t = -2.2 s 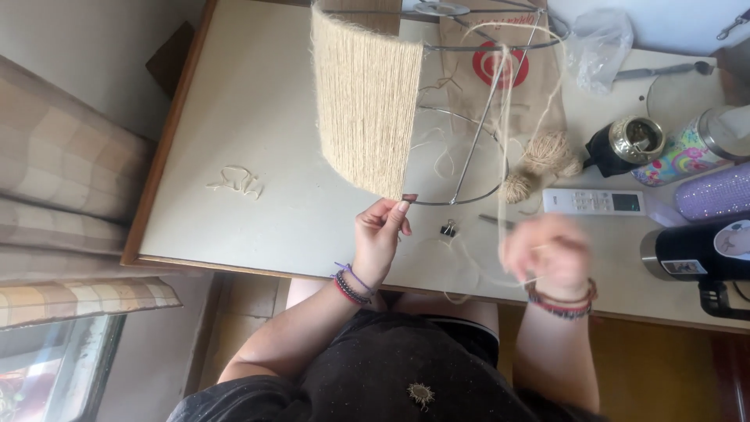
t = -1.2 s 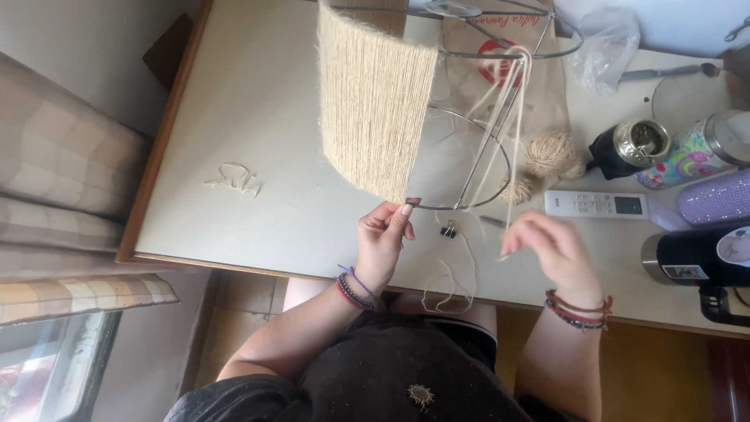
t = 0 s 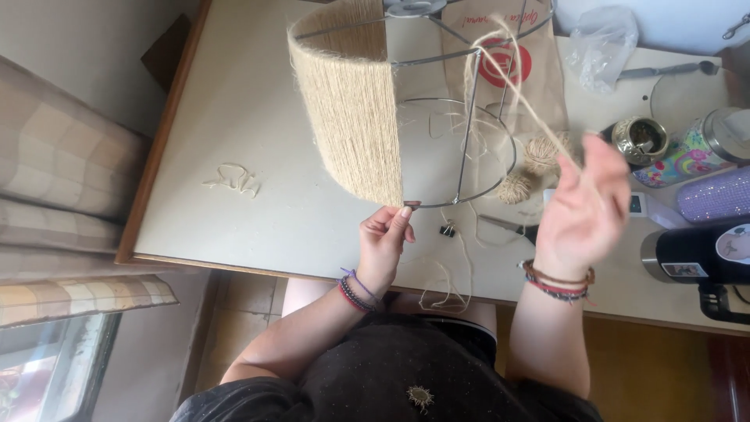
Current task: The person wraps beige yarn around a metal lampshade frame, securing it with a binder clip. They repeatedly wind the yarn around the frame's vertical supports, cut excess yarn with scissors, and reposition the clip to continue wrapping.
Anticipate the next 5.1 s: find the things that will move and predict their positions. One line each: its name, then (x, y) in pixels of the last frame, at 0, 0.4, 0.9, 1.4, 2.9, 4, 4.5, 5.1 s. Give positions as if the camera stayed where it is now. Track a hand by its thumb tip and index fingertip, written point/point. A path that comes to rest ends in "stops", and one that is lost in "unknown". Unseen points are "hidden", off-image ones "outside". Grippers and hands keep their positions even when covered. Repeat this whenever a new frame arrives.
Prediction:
metal lampshade frame partly wrapped in yarn: (407, 103) (410, 102) (413, 105) (417, 106) (449, 106) (409, 109) (415, 112) (428, 115)
left hand: (407, 208)/(418, 211) (409, 205)/(417, 209) (410, 209)/(418, 213) (410, 209)/(418, 213) (427, 177)/(420, 149) (417, 102)/(402, 122) (399, 91)/(398, 104) (388, 224)/(403, 236)
right hand: (592, 188)/(580, 181) (544, 215)/(541, 223) (491, 179)/(511, 156) (489, 205)/(484, 199) (441, 209)/(430, 215) (424, 137)/(434, 101) (443, 109)/(447, 115) (477, 90)/(480, 97)

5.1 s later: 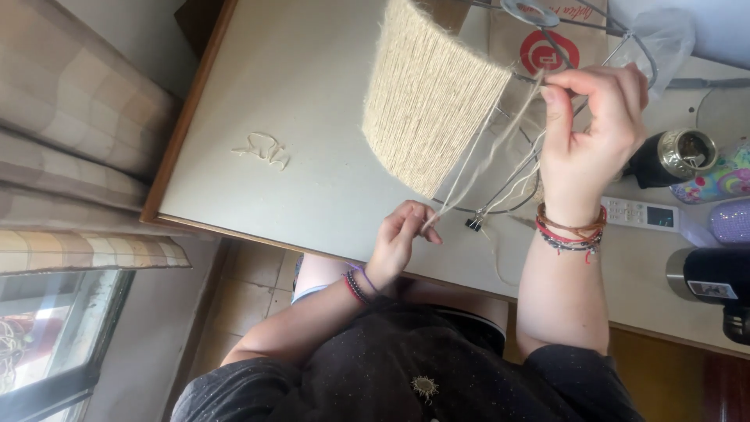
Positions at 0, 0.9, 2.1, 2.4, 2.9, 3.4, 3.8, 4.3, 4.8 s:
metal lampshade frame partly wrapped in yarn: (492, 100) (494, 85) (503, 95) (491, 89) (498, 93) (505, 100) (502, 86) (500, 91) (491, 91)
left hand: (423, 211)/(435, 225) (444, 196)/(447, 212) (451, 200)/(458, 216) (449, 200)/(455, 217) (453, 209)/(450, 215) (455, 198)/(446, 199) (524, 110)/(514, 60) (512, 79)/(490, 90) (504, 73)/(484, 99)
right hand: (552, 78)/(552, 86) (497, 253)/(488, 258) (558, 228)/(559, 220) (487, 223)/(478, 203) (483, 203)/(475, 186) (479, 207)/(462, 206) (485, 205)/(468, 181) (513, 115)/(525, 33) (519, 146)/(522, 124)

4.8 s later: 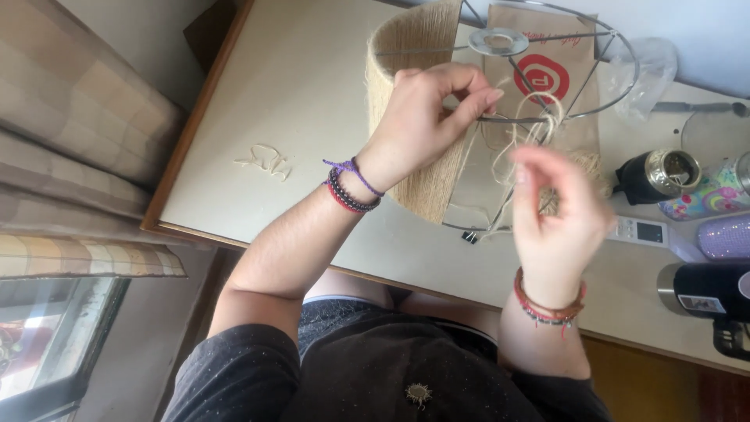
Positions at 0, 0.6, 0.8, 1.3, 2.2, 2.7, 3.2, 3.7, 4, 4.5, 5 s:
metal lampshade frame partly wrapped in yarn: (486, 108) (498, 113) (507, 114) (495, 116) (492, 114) (499, 120) (464, 106) (489, 117) (481, 112) (458, 103) (442, 108)
black binder clip: (470, 237) (470, 237) (470, 237) (470, 237) (470, 237) (464, 238) (589, 199) (504, 115) (486, 121) (399, 176) (399, 176)
small ball of beige yarn: (547, 202) (547, 202) (547, 202) (547, 202) (547, 202) (547, 202) (547, 202) (547, 202) (547, 202) (545, 199) (487, 190)
left hand: (498, 92)/(479, 115) (476, 220)/(477, 225) (450, 249)/(456, 253) (448, 229)/(445, 228) (449, 219)/(456, 235) (448, 222)/(454, 243) (438, 223)/(447, 232) (436, 227)/(437, 247) (433, 225)/(433, 245) (418, 214)/(424, 226) (387, 214)/(396, 217)
right hand: (512, 160)/(515, 139) (531, 104)/(542, 102) (552, 94)/(560, 78) (552, 109)/(550, 107) (516, 248)/(507, 241) (469, 239)/(475, 242) (604, 197)/(604, 207) (513, 102)/(545, 89) (499, 115)/(530, 100) (536, 206)/(557, 185) (495, 207)/(500, 183)

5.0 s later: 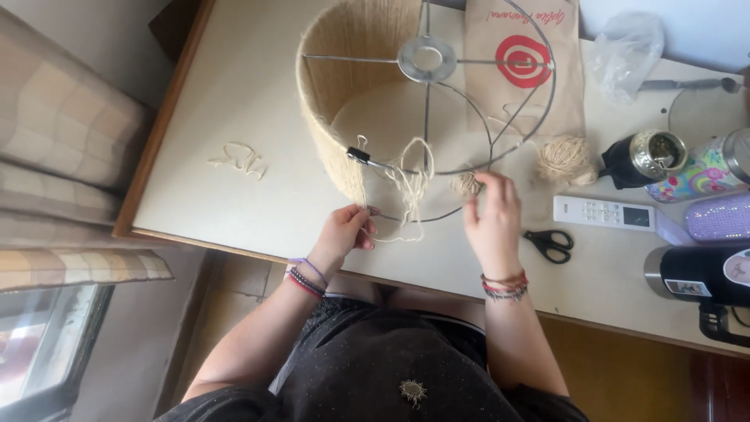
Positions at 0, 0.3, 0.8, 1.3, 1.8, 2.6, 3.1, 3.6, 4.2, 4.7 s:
metal lampshade frame partly wrapped in yarn: (420, 100) (426, 110) (429, 114) (429, 114) (429, 114) (429, 114) (433, 73) (449, 90) (433, 96) (437, 111)
small ball of beige yarn: (466, 184) (445, 181) (416, 155) (453, 261) (469, 278) (430, 272) (410, 265) (401, 235) (386, 189) (386, 189)
left hand: (368, 212)/(378, 215) (365, 217)/(371, 226) (331, 153)/(323, 122) (477, 278)/(488, 202) (485, 304)/(484, 242) (438, 284)/(437, 250) (418, 268)/(427, 251) (398, 134)/(386, 128) (390, 236)/(386, 197) (339, 192)/(341, 189)
right hand: (476, 201)/(480, 176) (445, 201)/(459, 168) (414, 166)/(435, 141) (465, 209)/(488, 213) (488, 255)/(486, 248) (414, 218)/(423, 218) (448, 77)/(430, 92) (453, 129)/(441, 143) (398, 195)/(404, 209) (430, 197)/(429, 178)

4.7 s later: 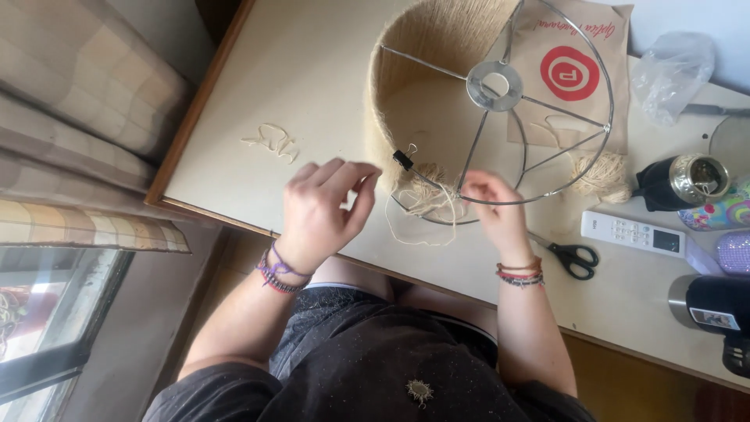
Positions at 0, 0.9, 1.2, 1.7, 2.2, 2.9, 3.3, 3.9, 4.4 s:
metal lampshade frame partly wrapped in yarn: (480, 108) (480, 108) (480, 108) (480, 108) (480, 108) (487, 74) (485, 89) (477, 98) (477, 98)
small ball of beige yarn: (424, 183) (503, 141) (504, 257) (458, 258) (459, 274) (442, 168) (434, 114) (444, 116) (451, 117)
left hand: (377, 177)/(379, 173) (516, 161)/(521, 97) (482, 234)/(513, 237) (469, 275)/(477, 240) (464, 303)/(475, 270) (446, 167)/(441, 145) (413, 278)/(414, 255) (417, 214)/(421, 217) (456, 132)/(460, 94)
right hand: (459, 194)/(460, 175) (487, 231)/(477, 227) (465, 230)/(468, 229) (579, 276)/(559, 294) (482, 218)/(475, 206) (445, 154)/(440, 162) (431, 199)/(429, 199) (420, 172)/(436, 125) (453, 123)/(455, 109)

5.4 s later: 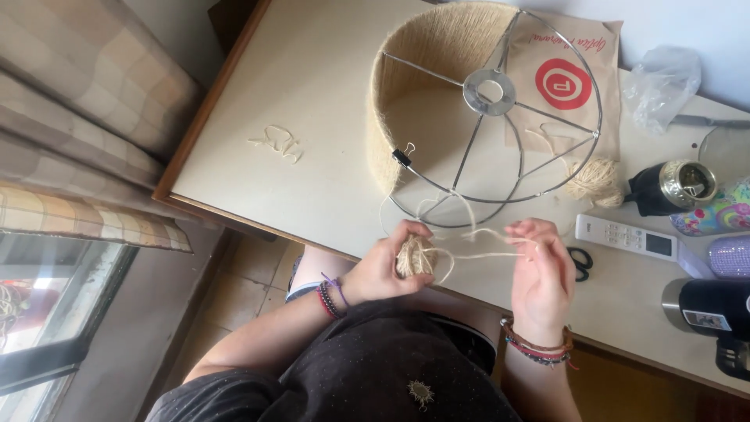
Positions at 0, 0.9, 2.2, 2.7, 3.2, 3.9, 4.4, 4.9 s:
metal lampshade frame partly wrapped in yarn: (478, 111) (478, 111) (478, 111) (478, 111) (478, 111) (453, 97) (395, 81) (395, 81)
small ball of beige yarn: (414, 258) (430, 272) (424, 77) (405, 105) (411, 103) (273, 219) (328, 228) (407, 243)
left hand: (432, 287)/(437, 235) (441, 295)/(445, 256) (398, 223)/(405, 220) (383, 124)/(385, 111) (417, 127)/(432, 79) (306, 234)/(301, 179) (391, 246)/(379, 193) (439, 272)/(441, 209)
right hand: (529, 244)/(514, 248) (441, 225)/(446, 224) (418, 191)/(424, 189) (413, 117)/(420, 93) (428, 141)/(423, 116) (419, 183)/(431, 165) (438, 160)/(441, 147) (475, 241)/(470, 239)

